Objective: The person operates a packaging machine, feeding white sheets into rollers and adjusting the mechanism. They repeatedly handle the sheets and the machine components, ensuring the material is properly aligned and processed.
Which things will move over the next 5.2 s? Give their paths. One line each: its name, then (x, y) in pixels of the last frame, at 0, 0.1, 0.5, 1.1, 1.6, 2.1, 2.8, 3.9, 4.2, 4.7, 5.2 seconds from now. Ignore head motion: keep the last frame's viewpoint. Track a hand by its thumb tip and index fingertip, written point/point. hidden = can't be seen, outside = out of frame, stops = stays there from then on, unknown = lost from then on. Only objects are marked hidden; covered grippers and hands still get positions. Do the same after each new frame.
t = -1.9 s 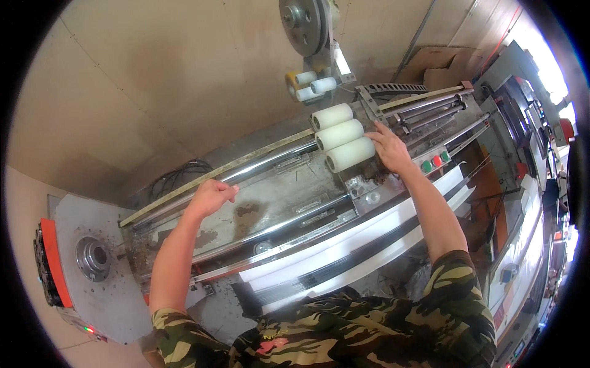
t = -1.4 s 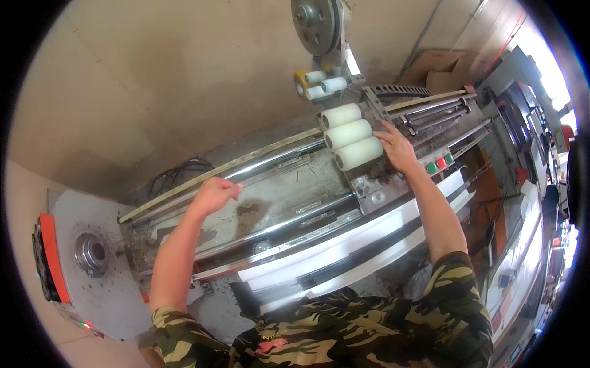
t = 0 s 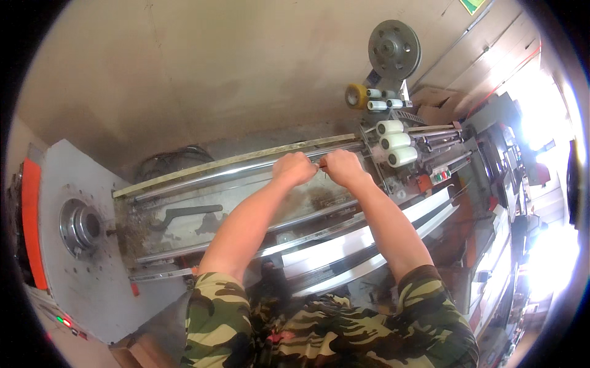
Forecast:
thin dark rod: (315, 166) (317, 166) (277, 178) (298, 202) (319, 240) (356, 239) (388, 236) (416, 239) (411, 240) (411, 240) (405, 243)
left hand: (319, 167)/(306, 174) (319, 166)/(305, 171) (312, 167)/(302, 170) (160, 244)/(158, 242) (195, 295)/(194, 283) (270, 302)/(264, 299) (308, 296)/(301, 298) (369, 276)/(369, 274) (361, 275)/(361, 274) (361, 275)/(361, 273) (354, 279)/(350, 277)
right hand: (326, 168)/(325, 168) (325, 169)/(324, 168) (325, 168)/(329, 166) (404, 170)/(402, 163) (417, 193)/(417, 186) (405, 207)/(405, 201) (425, 228)/(427, 219) (431, 225)/(433, 220) (427, 227)/(428, 222) (426, 228)/(428, 223) (421, 234)/(422, 231)

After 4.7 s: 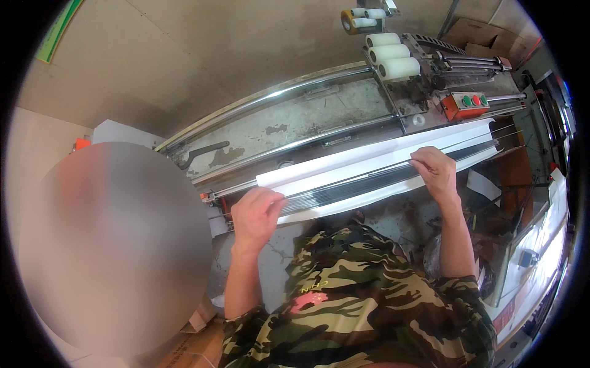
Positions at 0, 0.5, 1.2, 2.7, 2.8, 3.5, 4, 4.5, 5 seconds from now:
thin dark rod: hidden hidden hidden (421, 164) (421, 163) hidden hidden (406, 88) (400, 74)
left hand: (284, 201)/(278, 198) (287, 207)/(282, 203) (226, 218)/(224, 217) (398, 173)/(398, 171) (394, 174)/(394, 173) (368, 36)/(379, 50) (377, 52)/(387, 59) (370, 50)/(387, 61) (392, 60)/(385, 55)
right hand: (414, 162)/(416, 156) (404, 169)/(404, 166) (460, 145)/(460, 140) (434, 161)/(433, 159) (436, 161)/(434, 160) (415, 83)/(418, 83) (418, 93)/(424, 93) (410, 88)/(415, 88) (410, 69)/(414, 69)

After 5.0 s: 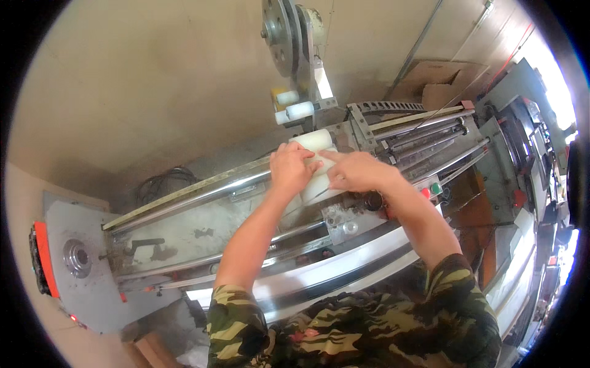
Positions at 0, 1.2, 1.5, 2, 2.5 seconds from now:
thin dark rod: (323, 191) (334, 165) (335, 161) (342, 156) (346, 157)
left hand: (318, 165)/(311, 158) (313, 175)/(308, 173) (311, 170)/(308, 160) (306, 166)/(305, 156) (313, 172)/(312, 168)
right hand: (335, 185)/(342, 181) (354, 160)/(354, 157) (355, 158)/(354, 152) (371, 147)/(375, 150) (372, 150)/(374, 148)

